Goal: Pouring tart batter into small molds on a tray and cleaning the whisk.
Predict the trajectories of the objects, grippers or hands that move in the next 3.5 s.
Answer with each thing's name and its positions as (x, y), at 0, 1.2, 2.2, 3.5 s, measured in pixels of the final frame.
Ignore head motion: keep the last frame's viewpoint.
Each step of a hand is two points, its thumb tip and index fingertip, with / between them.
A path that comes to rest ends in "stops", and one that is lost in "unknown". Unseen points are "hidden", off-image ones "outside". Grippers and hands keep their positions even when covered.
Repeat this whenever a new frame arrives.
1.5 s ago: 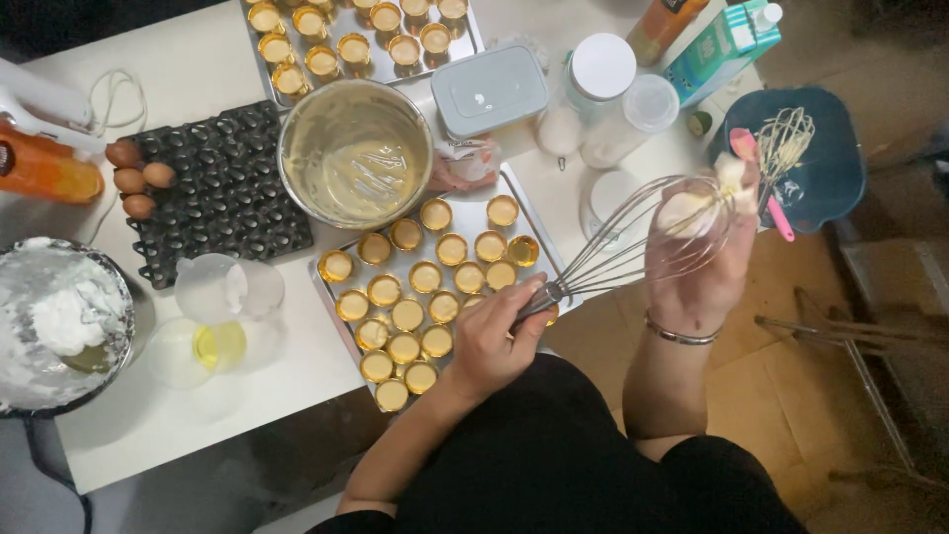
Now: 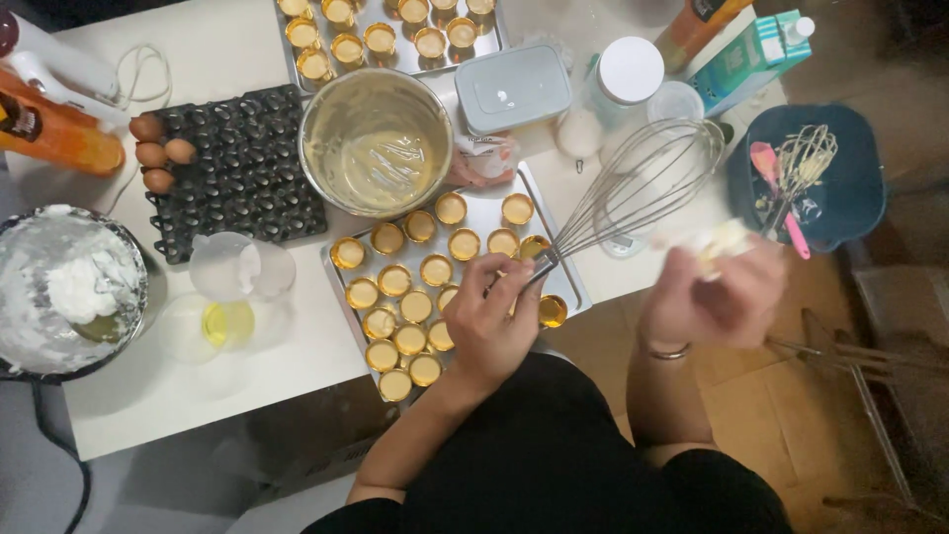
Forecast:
metal balloon whisk with dark handle: (620, 202) (625, 219) (624, 248) (502, 168)
crumpled white tissue: (715, 245) (724, 174) (761, 216) (832, 218)
left hand: (538, 278)/(530, 263) (566, 296)/(558, 285) (549, 299)/(535, 278) (500, 229)/(502, 213)
right hand: (655, 235)/(691, 250) (702, 187)/(737, 197) (756, 214)/(785, 215) (837, 219)/(845, 219)

